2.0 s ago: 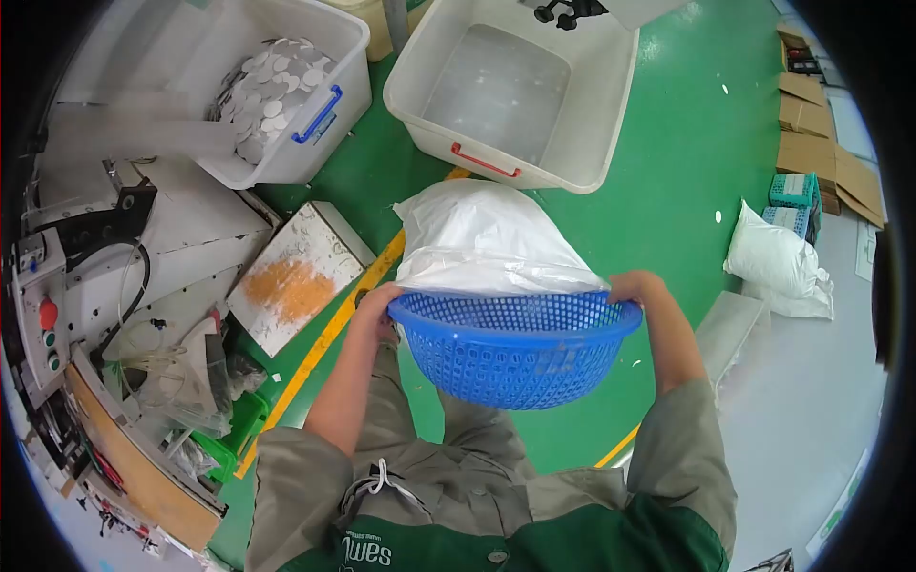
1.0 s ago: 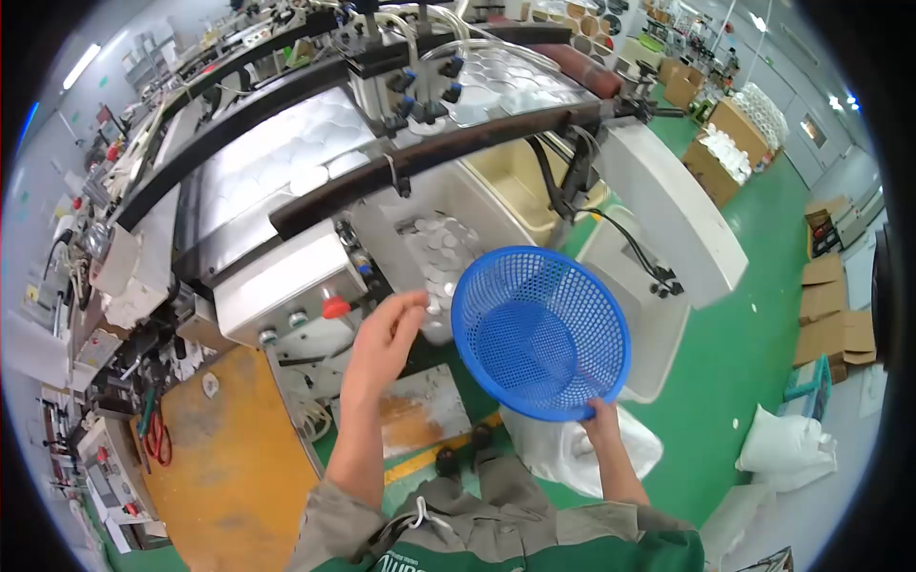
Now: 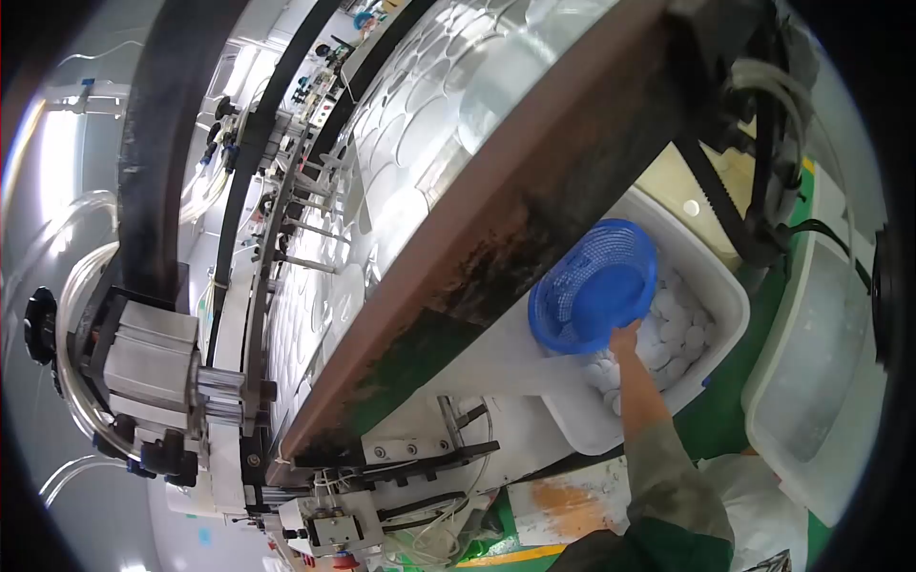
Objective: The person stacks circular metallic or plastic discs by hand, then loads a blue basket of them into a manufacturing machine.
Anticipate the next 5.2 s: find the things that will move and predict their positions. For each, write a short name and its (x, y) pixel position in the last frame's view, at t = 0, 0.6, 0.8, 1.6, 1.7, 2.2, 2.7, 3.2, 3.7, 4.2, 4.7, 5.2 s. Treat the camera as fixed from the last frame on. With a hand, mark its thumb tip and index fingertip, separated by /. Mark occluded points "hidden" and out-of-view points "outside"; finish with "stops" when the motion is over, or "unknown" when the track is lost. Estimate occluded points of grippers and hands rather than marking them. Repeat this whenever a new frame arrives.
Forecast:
left hand: outside/(383, 565) outside outside (241, 506)/(223, 487) (269, 475)/(248, 455) (276, 455)/(269, 434) (279, 450)/(270, 429) (291, 445)/(280, 426) (305, 439)/(294, 418) (298, 451)/(293, 435) (294, 445)/(281, 425) (291, 452)/(279, 426)
right hand: (617, 326)/(638, 313) (613, 377)/(610, 377) (631, 433)/(629, 434) outside/(250, 560) (307, 571)/(260, 551) (307, 566)/(267, 545) (312, 567)/(271, 542) (309, 564)/(274, 544) (298, 565)/(276, 548) (314, 563)/(276, 544) (311, 563)/(277, 543) (306, 563)/(277, 543)

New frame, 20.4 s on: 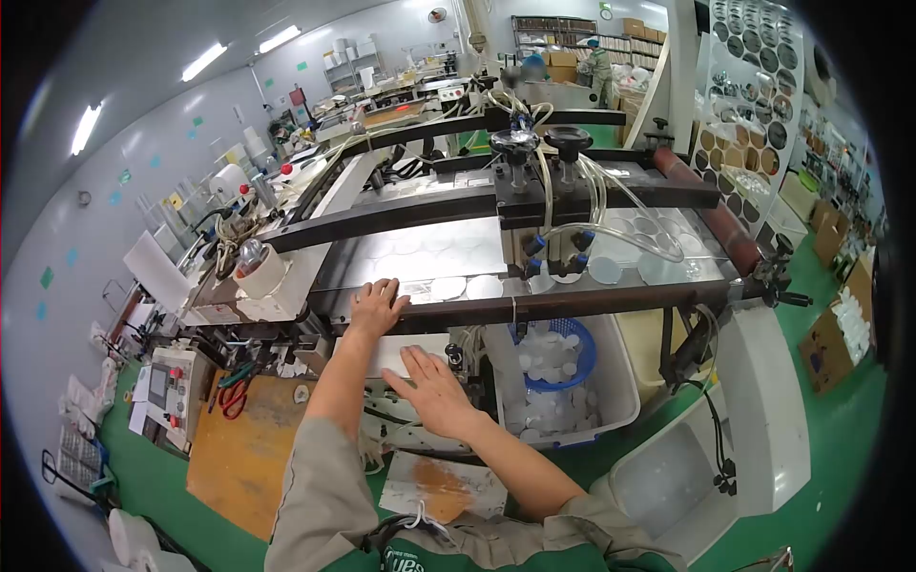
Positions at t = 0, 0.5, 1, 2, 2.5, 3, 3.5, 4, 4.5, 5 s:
left hand: (404, 300)/(395, 281) (405, 299)/(393, 282) (403, 299)/(389, 283) (404, 299)/(392, 281) (403, 301)/(396, 286) (399, 298)/(398, 282) (384, 304)/(399, 279) (401, 298)/(398, 283) stops
right hand: (422, 396)/(388, 371) (419, 398)/(385, 372) (410, 405)/(375, 372) (412, 401)/(379, 370) (418, 398)/(391, 372) (415, 402)/(393, 374) (414, 397)/(400, 371) (417, 393)/(392, 370) (409, 405)/(379, 373) (408, 410)/(382, 375)

